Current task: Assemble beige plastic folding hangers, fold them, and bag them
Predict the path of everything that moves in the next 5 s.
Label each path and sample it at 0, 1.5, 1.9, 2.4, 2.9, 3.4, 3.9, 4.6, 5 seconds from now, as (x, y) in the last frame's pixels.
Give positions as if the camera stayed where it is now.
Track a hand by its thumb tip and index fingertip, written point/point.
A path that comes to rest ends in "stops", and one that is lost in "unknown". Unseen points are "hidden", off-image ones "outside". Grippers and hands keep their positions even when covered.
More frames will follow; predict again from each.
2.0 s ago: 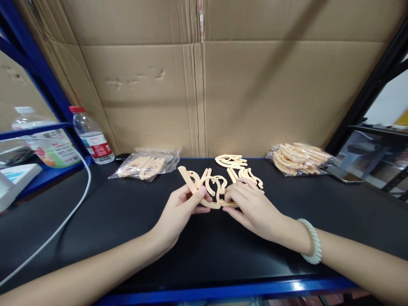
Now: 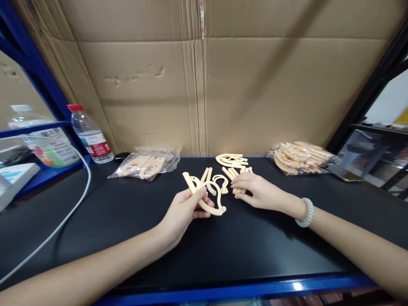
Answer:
beige folding hanger: (205, 196) (205, 196) (204, 211) (198, 224) (200, 226) (207, 192) (217, 205) (211, 212) (193, 195)
small beige hanger extension: hidden (239, 189) (239, 204) (233, 200) (257, 172) hidden hidden hidden hidden
beige hanger hook: hidden hidden hidden hidden hidden hidden hidden (234, 214) (237, 187)
left hand: (209, 185)/(209, 201) (210, 188)/(211, 189) (211, 193)/(216, 189) (213, 195)/(208, 202) (203, 179)/(201, 190) (191, 174)/(190, 180) (213, 197)/(211, 181) (225, 216)/(219, 223) (217, 208)/(214, 212)
right hand: (235, 195)/(231, 191) (239, 178)/(230, 174) (228, 189)/(226, 202) (227, 200)/(236, 215) (257, 169)/(250, 172) (250, 175)/(240, 171) (229, 210)/(231, 209) (225, 221)/(231, 224) (234, 189)/(235, 198)

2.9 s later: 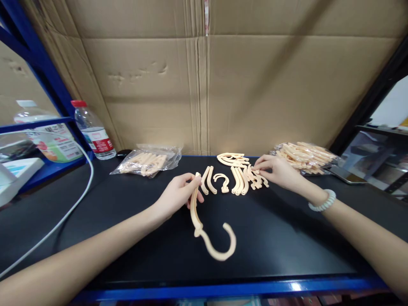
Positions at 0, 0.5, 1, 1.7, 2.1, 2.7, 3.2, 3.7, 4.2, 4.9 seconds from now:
beige folding hanger: (201, 223) (207, 190) (218, 202) (210, 209) (193, 192) (200, 178) (202, 168) stops
beige hanger hook: hidden hidden hidden (234, 212) (237, 186) (222, 179) stops
left hand: (204, 177)/(202, 188) (192, 172)/(191, 178) (214, 195)/(213, 179) (226, 214)/(219, 221) (218, 205)/(214, 210) (202, 191)/(208, 194) (212, 206)/(219, 193) (215, 213)/(219, 185) (216, 204)/(220, 177) (212, 200)/(221, 185)
right hand: (259, 169)/(252, 171) (251, 174)/(241, 170) (230, 208)/(232, 208) (226, 219)/(231, 223) (235, 188)/(236, 197) (238, 177)/(229, 177) (231, 182)/(218, 177) (262, 189)/(251, 177) (251, 164)/(246, 155) (238, 159)/(232, 155)

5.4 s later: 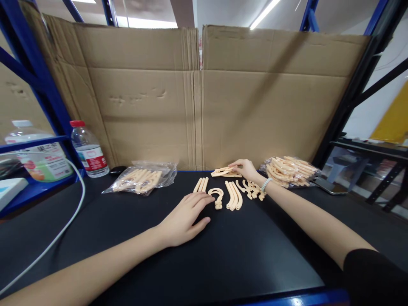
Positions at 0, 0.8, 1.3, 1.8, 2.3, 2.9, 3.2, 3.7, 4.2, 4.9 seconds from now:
beige folding hanger: (226, 172) (216, 218) (214, 213) (209, 211) (214, 217) (203, 249) (202, 251) (200, 224) (206, 222) (212, 222)
small beige hanger extension: hidden hidden hidden (229, 188) (248, 195) (249, 228) (261, 262) (255, 173) (253, 185) hidden
left hand: (209, 218)/(217, 202) (216, 214)/(219, 208) (211, 206)/(213, 199) (205, 203)/(207, 194) (221, 220)/(223, 216) (220, 222)/(220, 236) (221, 221)/(217, 237) (214, 203)/(217, 203) (210, 204)/(216, 196) (215, 204)/(215, 210)
right hand: (233, 168)/(228, 167) (231, 210)/(223, 198) (227, 217)/(221, 214) (232, 196)/(236, 201) (231, 206)/(235, 203) (232, 221)/(222, 229) (231, 242)/(231, 254) (257, 184)/(249, 172) (251, 183)/(245, 175) (223, 233)/(221, 232)

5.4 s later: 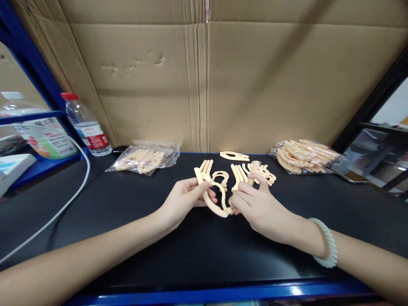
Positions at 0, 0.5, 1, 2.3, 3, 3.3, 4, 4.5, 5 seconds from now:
beige folding hanger: (213, 196) (211, 194) (212, 195) (210, 197) (205, 213) (202, 214) (206, 194) (211, 201) (216, 208)
beige hanger arm: (245, 194) (249, 178) (248, 179) (251, 176) stops
small beige hanger extension: hidden hidden hidden (245, 201) (245, 210) (236, 197) (260, 171) hidden hidden
left hand: (212, 182)/(213, 189) (211, 181)/(213, 187) (211, 181)/(214, 187) (215, 190)/(221, 179) (210, 200)/(212, 203) (212, 192)/(209, 201) (200, 173)/(201, 182) (207, 175)/(203, 178) (226, 213)/(219, 218)
right hand: (237, 201)/(237, 210) (251, 186)/(251, 190) (252, 181)/(247, 188) (233, 184)/(229, 188) (228, 197)/(232, 212) (235, 195)/(239, 210) (268, 169)/(253, 173) (228, 224)/(224, 216) (228, 221)/(232, 222)

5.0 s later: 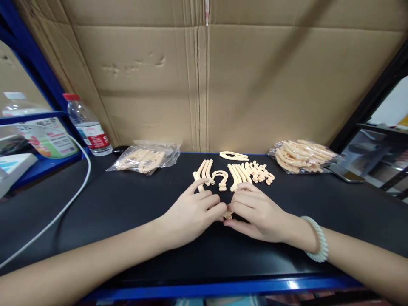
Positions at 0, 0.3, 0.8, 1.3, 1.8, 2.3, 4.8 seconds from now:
beige folding hanger: (215, 207) (215, 211) (216, 209) (217, 210) (201, 193) (193, 166) (192, 172)
beige hanger hook: hidden hidden (237, 211) (237, 214) (236, 204) (236, 180) (219, 168)
left hand: (225, 212)/(218, 216) (224, 220)/(217, 222) (220, 213)/(217, 223) (220, 217)/(219, 223) (216, 207)/(216, 218) (196, 180)/(201, 184) (210, 202)/(216, 180)
right hand: (227, 219)/(231, 220) (226, 226)/(232, 226) (224, 225)/(229, 225) (225, 229)/(232, 229) (226, 211)/(228, 211) (233, 184)/(230, 183) (237, 168)/(234, 163)

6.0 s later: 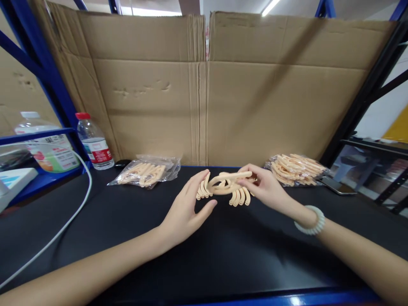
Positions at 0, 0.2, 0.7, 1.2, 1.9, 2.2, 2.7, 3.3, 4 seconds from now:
beige folding hanger: (227, 182) (223, 213) (210, 202) (208, 230) (204, 243) (203, 235) (201, 218) (207, 221) (215, 210)
small beige hanger extension: hidden hidden (221, 202) (244, 188) (255, 223) (274, 212) (260, 174) hidden hidden
left hand: (213, 201)/(213, 174) (221, 212)/(224, 202) (206, 193)/(208, 193) (228, 211)/(227, 213) (228, 221)/(220, 238) (227, 213)/(227, 228) (214, 195)/(219, 196) (212, 200)/(220, 192) (221, 203)/(220, 210)
right hand: (237, 179)/(238, 179) (226, 208)/(228, 209) (235, 198)/(237, 204) (230, 207)/(237, 205) (235, 215)/(229, 229) (245, 200)/(239, 210) (259, 181)/(255, 178) (227, 235)/(219, 223) (223, 223)/(225, 225)

